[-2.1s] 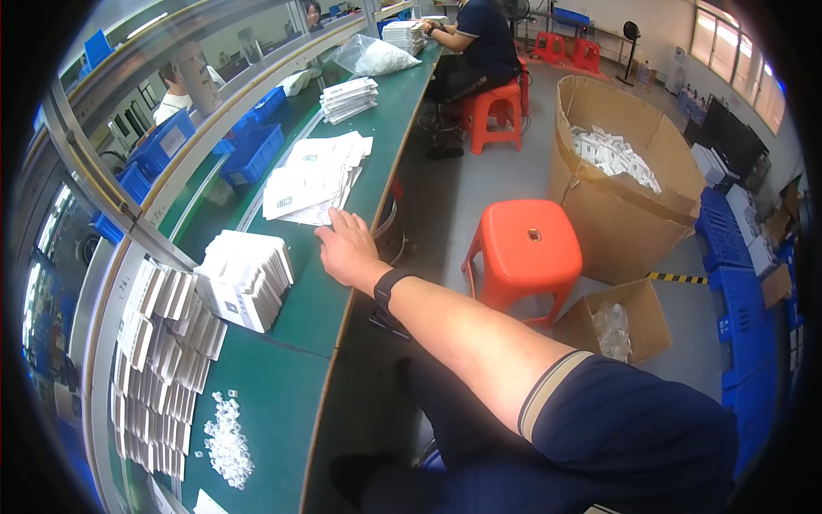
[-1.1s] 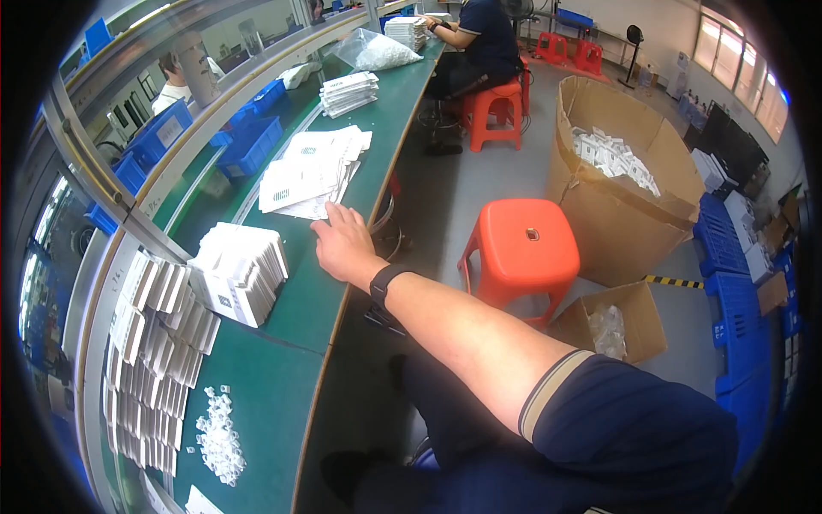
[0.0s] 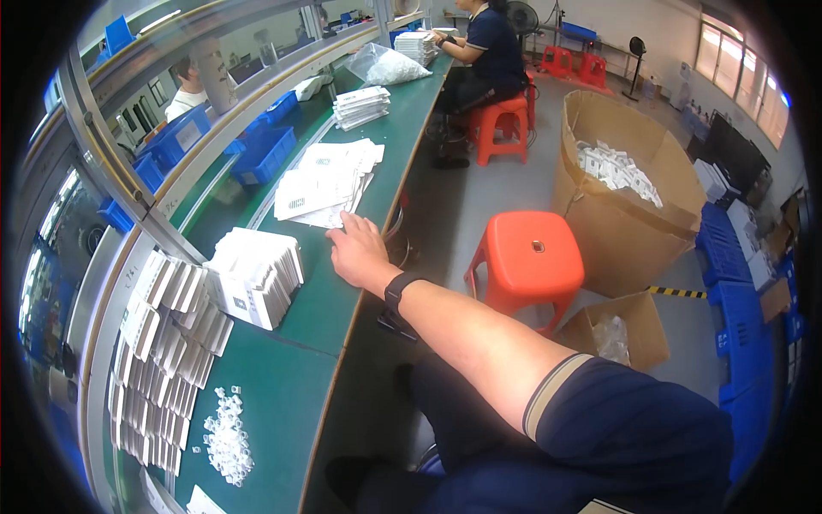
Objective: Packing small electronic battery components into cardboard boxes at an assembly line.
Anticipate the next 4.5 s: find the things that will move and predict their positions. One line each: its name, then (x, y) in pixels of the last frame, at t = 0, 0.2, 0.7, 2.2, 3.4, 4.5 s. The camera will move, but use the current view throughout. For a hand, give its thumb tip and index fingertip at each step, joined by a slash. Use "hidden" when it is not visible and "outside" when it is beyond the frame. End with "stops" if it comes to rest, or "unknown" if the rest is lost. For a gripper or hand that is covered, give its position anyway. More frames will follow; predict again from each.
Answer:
left hand: outside outside/(389, 510) (342, 444)/(312, 402) (348, 438)/(323, 394) (345, 443)/(320, 397) unknown

